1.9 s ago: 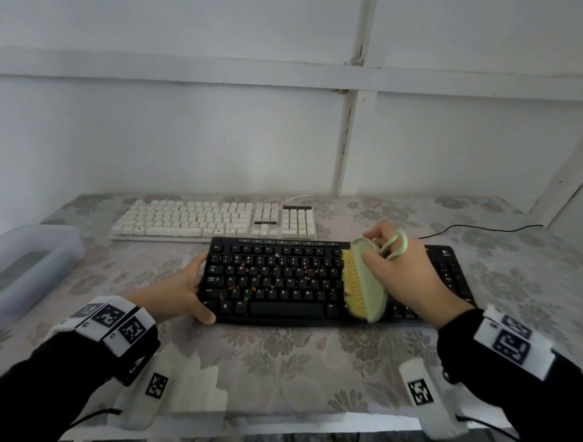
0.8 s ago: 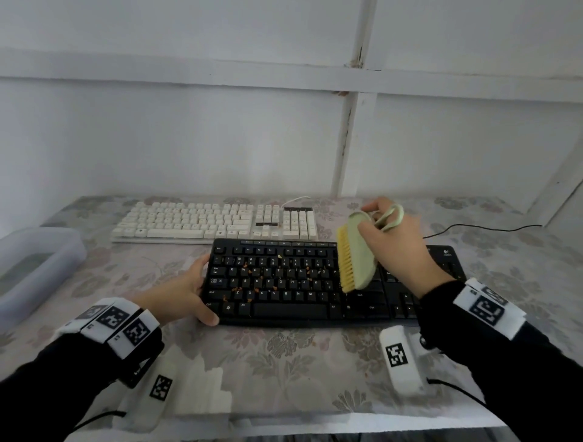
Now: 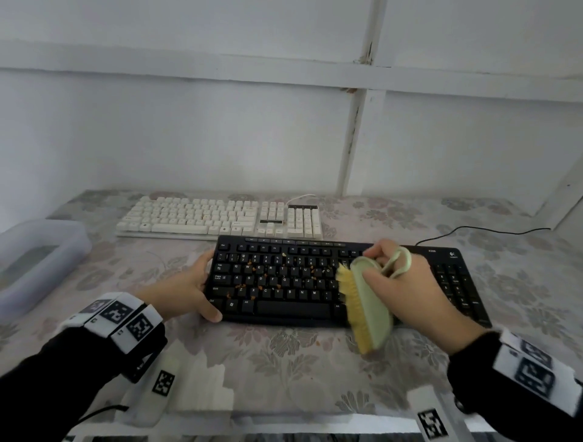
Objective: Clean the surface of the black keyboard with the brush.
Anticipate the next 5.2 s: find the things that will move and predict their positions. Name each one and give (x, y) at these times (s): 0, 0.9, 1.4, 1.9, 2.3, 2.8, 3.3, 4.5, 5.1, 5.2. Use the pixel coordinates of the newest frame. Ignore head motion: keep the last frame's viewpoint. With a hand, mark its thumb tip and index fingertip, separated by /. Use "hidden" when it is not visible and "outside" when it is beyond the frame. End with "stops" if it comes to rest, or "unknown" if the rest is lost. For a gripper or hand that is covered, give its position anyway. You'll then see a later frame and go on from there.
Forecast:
pale green hand brush with yellow bristles: (369, 303) (369, 266) (355, 291) (346, 291) (361, 232) (340, 243) (346, 275) (319, 293) (319, 264) (319, 292)
right hand: (364, 263)/(362, 262) (373, 221)/(369, 223) (351, 244)/(348, 247) (343, 252)/(344, 254) (375, 200)/(366, 187) (349, 209)/(341, 201) (355, 231)/(347, 230) (323, 257)/(318, 257) (323, 229)/(319, 227) (322, 256)/(318, 254)

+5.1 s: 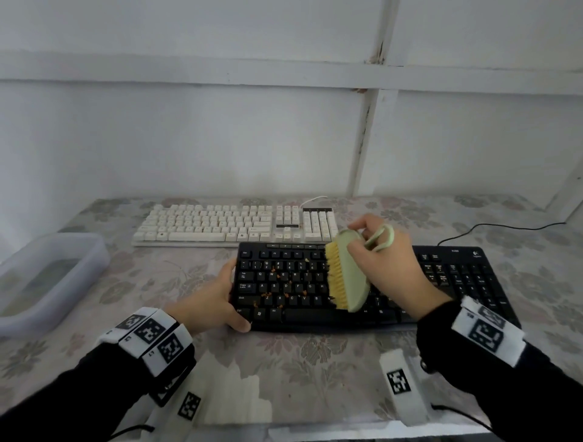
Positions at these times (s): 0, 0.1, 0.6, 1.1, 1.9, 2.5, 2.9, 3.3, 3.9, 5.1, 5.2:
pale green hand brush with yellow bristles: (349, 271) (351, 299) (343, 250) (345, 310) (348, 289) (342, 307) (358, 263) (327, 258) (322, 249) (328, 316) (334, 299)
right hand: (351, 235)/(347, 233) (352, 263)/(348, 261) (351, 214)/(346, 209) (345, 279)/(335, 270) (347, 248)/(343, 246) (340, 273)/(337, 271) (368, 226)/(362, 220) (330, 226)/(322, 221) (331, 216)/(320, 208) (324, 271)/(314, 269) (331, 250)/(323, 250)

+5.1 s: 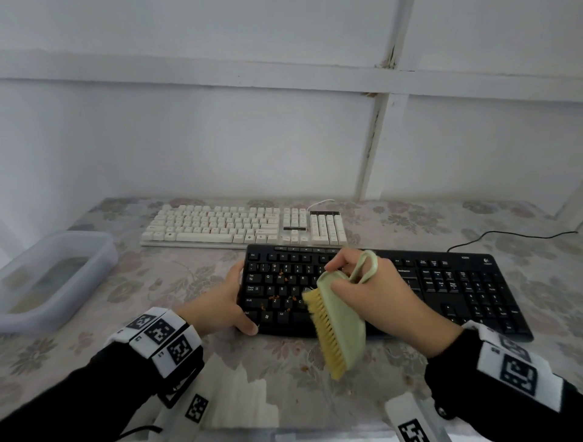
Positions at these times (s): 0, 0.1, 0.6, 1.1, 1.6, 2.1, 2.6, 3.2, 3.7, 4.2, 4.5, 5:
pale green hand brush with yellow bristles: (338, 321) (344, 304) (317, 248) (325, 309) (314, 282) (321, 252) (322, 316) (305, 260) (310, 278) (308, 319) (302, 262) (314, 293)
right hand: (334, 276)/(324, 273) (341, 255)/(333, 254) (322, 217)/(315, 205) (320, 257)/(311, 256) (316, 248)/(310, 244) (329, 220)/(323, 211) (320, 275)/(312, 271) (310, 224)/(305, 218) (313, 236)/(308, 231) (304, 277)/(298, 272) (309, 234)/(304, 223) (317, 248)/(311, 246)

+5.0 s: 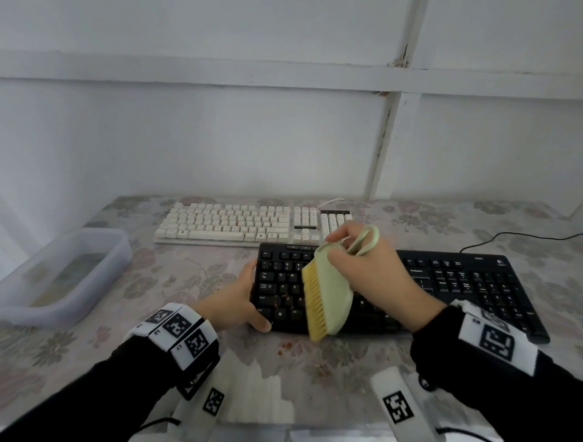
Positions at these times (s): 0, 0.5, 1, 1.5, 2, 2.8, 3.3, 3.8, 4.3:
pale green hand brush with yellow bristles: (329, 291) (304, 257) (307, 254) (308, 308) (303, 302) (295, 268) (296, 255) (293, 258) (293, 266)
right hand: (331, 246)/(326, 244) (305, 224)/(301, 218) (313, 217)/(307, 211) (308, 265)/(300, 262) (305, 270)/(302, 266) (303, 249)/(298, 234) (304, 235)/(298, 221) (300, 236)/(294, 223) (300, 229)/(294, 221)

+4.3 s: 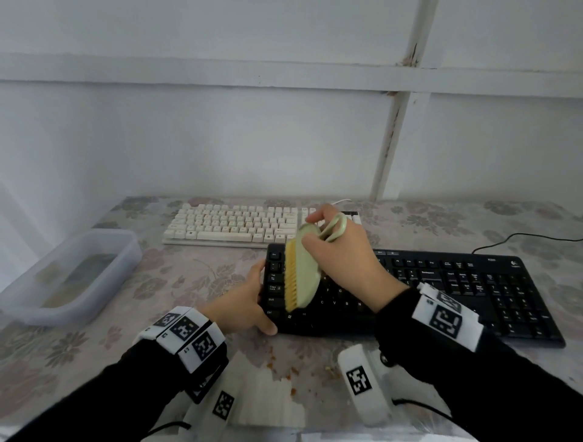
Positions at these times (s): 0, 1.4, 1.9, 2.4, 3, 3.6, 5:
pale green hand brush with yellow bristles: (303, 268) (298, 287) (322, 278) (374, 249) (310, 236) (294, 243) (361, 246)
right hand: (311, 231)/(305, 222) (296, 260)/(289, 249) (318, 237)/(319, 235) (348, 207)/(375, 234) (308, 223)/(307, 230) (300, 229)/(293, 231) (367, 229)/(364, 235)

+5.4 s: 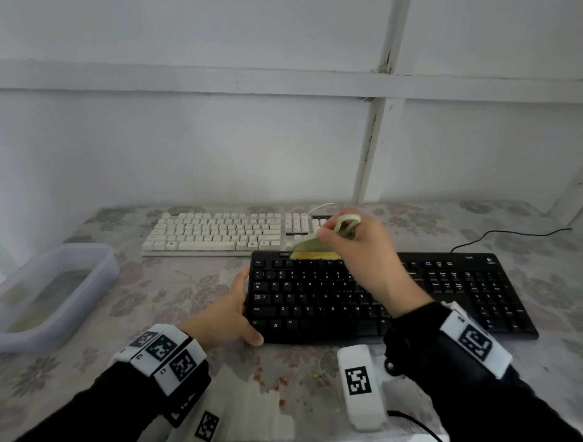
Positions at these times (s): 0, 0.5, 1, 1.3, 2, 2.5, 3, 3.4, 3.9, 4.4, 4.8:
pale green hand brush with yellow bristles: (317, 246) (420, 236) (256, 257) (310, 257) (364, 259) (288, 261) (383, 260) (378, 258) (395, 257) (498, 254) (282, 269)
right hand: (320, 228)/(321, 232) (423, 220)/(426, 227) (258, 239)/(264, 246) (314, 239)/(320, 248) (371, 243)/(374, 250) (292, 248)/(301, 257) (395, 245)/(400, 253) (392, 244)/(400, 251) (411, 243)/(420, 249) (508, 230)/(516, 241) (283, 253)/(293, 263)

